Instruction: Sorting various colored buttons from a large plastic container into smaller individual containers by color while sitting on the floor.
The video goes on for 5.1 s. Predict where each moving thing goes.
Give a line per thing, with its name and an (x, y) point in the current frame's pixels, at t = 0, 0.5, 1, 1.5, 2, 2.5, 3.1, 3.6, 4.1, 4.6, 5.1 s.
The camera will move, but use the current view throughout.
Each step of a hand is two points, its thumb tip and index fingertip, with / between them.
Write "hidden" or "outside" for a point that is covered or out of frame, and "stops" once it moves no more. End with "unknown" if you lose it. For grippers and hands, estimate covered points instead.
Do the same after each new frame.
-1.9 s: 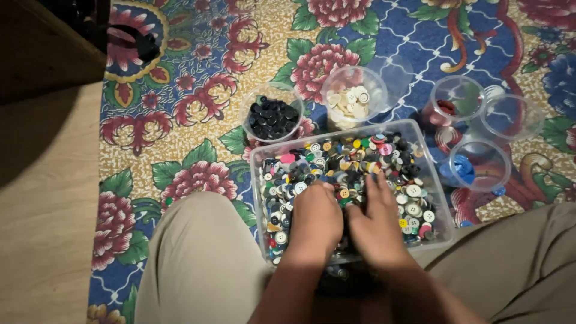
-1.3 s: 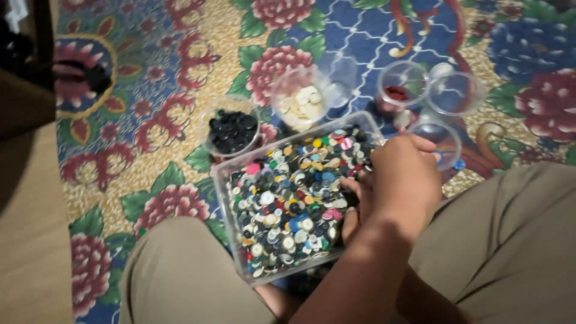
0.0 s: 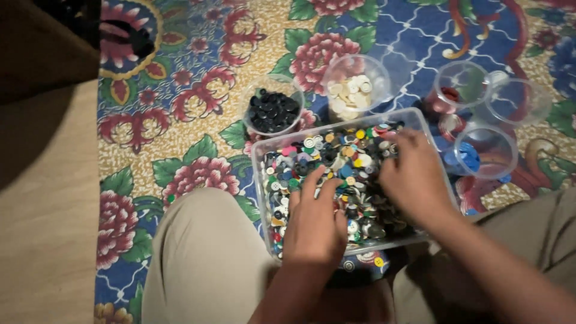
blue button: hidden hidden hidden hidden hidden hidden hidden (348, 202) (378, 198) (373, 201) (411, 185)
left hand: (338, 215)/(339, 184) (353, 178)/(335, 147) (373, 206)/(372, 183) (331, 191)/(335, 174) (346, 190)/(345, 175) (335, 204)/(345, 191) (340, 221)/(349, 203) (337, 219)/(330, 195) (328, 196)/(328, 196) (361, 199)/(368, 199) (368, 207)/(366, 199)
right hand: (392, 163)/(387, 140) (385, 204)/(364, 171) (418, 182)/(398, 148) (426, 208)/(376, 181) (430, 190)/(388, 170) (404, 195)/(374, 188) (385, 178)/(385, 166) (356, 217)/(350, 205) (376, 210)/(372, 203) (368, 217)/(362, 189) (405, 185)/(404, 186)

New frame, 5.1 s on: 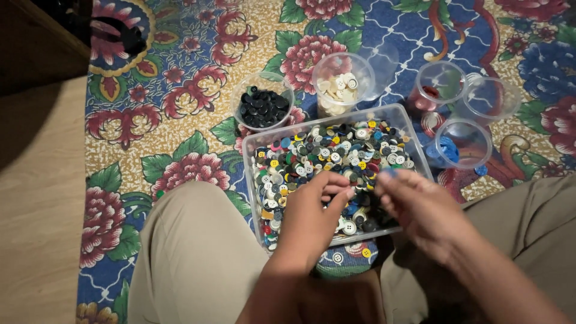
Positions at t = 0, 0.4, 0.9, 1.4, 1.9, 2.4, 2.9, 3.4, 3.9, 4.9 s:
blue button: (390, 174) (440, 146) hidden hidden hidden hidden hidden hidden hidden hidden
left hand: (350, 192)/(348, 186) (344, 197)/(337, 167) (337, 199)/(341, 189) (319, 198)/(328, 178) (317, 178)/(331, 154) (318, 198)/(332, 176) (315, 197)/(323, 170) (316, 179)/(323, 158) (320, 202)/(332, 188) (321, 201)/(331, 188)
right hand: (384, 174)/(384, 176) (453, 145)/(439, 151) (399, 179)/(394, 167) (389, 184)/(373, 157) (354, 206)/(335, 167) (373, 173)/(359, 134) (398, 157)/(386, 130) (384, 204)/(347, 176) (366, 195)/(349, 168) (381, 192)/(357, 154)

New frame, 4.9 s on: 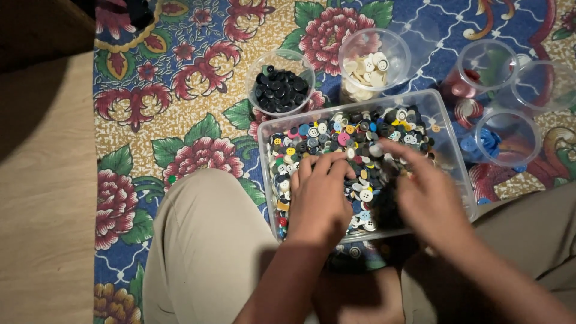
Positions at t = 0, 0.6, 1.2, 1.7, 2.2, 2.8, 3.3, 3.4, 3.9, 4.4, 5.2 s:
small blue button: hidden hidden hidden hidden hidden hidden hidden (396, 184) (440, 190) hidden hidden
left hand: (340, 196)/(351, 181) (342, 175)/(325, 148) (341, 175)/(332, 153) (337, 187)/(319, 157) (355, 183)/(352, 151) (320, 179)/(324, 165) (356, 198)/(363, 186) (353, 192)/(361, 182) (403, 172)/(409, 166) (440, 178)/(430, 168) (405, 177)/(402, 174)
right hand: (409, 188)/(383, 145) (399, 185)/(370, 156) (384, 156)/(383, 127) (351, 205)/(340, 173) (402, 173)/(392, 147) (403, 180)/(396, 166) (395, 198)/(394, 189) (408, 191)/(403, 182) (455, 181)/(436, 175) (387, 235)/(384, 229) (423, 185)/(415, 178)

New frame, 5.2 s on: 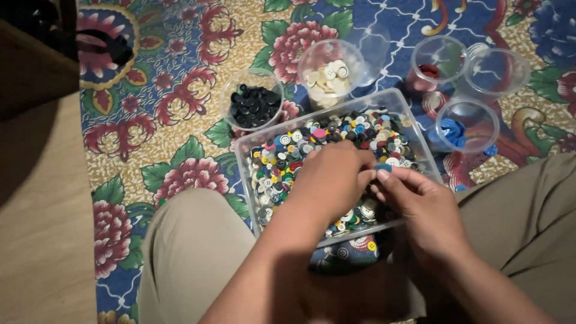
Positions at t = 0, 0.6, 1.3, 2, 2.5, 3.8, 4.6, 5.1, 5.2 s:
large clear plastic tub of mixed buttons: (338, 171) (338, 171) (338, 171) (322, 172) (315, 180) stops
teal blue button: (383, 168) (436, 148) hidden hidden hidden hidden hidden hidden hidden
small white button: hidden hidden hidden hidden hidden hidden (309, 134) (298, 147) (300, 153)
left hand: (369, 174)/(367, 172) (328, 185)/(324, 184) (333, 176)/(323, 150) (320, 168)/(306, 140) (343, 168)/(300, 156) (288, 162)/(283, 152) (309, 136)/(305, 137) (299, 148)/(295, 146) (301, 155)/(298, 154)
right hand: (387, 180)/(380, 175) (447, 149)/(435, 134) (443, 154)/(459, 111) (390, 213)/(363, 177) (373, 211)/(348, 192) (349, 199)/(328, 180) (354, 203)/(328, 182) (355, 205)/(328, 182) (350, 207)/(325, 185)

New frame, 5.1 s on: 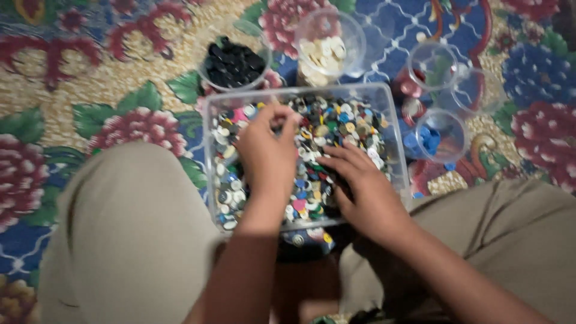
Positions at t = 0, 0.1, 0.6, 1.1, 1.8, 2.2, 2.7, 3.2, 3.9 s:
small white button: (296, 118) (298, 125) (326, 53) hidden hidden hidden hidden hidden hidden
left hand: (297, 120)/(292, 117) (299, 127)/(295, 126) (328, 60)/(314, 53) (281, 112)/(255, 91) (258, 149)/(242, 119) (283, 160)/(258, 138) (269, 152)/(235, 125) (307, 171)/(289, 138) (273, 133)/(261, 129)
right hand: (340, 188)/(318, 161) (337, 190)/(315, 164) (337, 184)/(323, 165) (341, 183)/(323, 163) (351, 186)/(330, 168) (317, 163)/(294, 145) (297, 154)/(277, 146) (312, 146)/(288, 132) (320, 155)/(302, 150)

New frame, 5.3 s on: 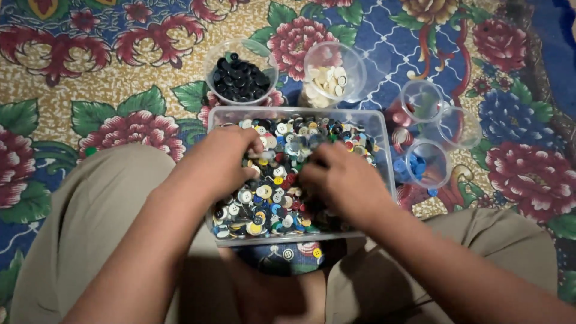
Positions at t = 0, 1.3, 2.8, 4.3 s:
left hand: (253, 174)/(254, 155) (249, 204)/(268, 194) (292, 205)/(287, 204) (265, 153)/(267, 141)
right hand: (306, 187)/(309, 179) (307, 215)/(306, 202) (325, 206)/(319, 197) (327, 179)/(316, 167)

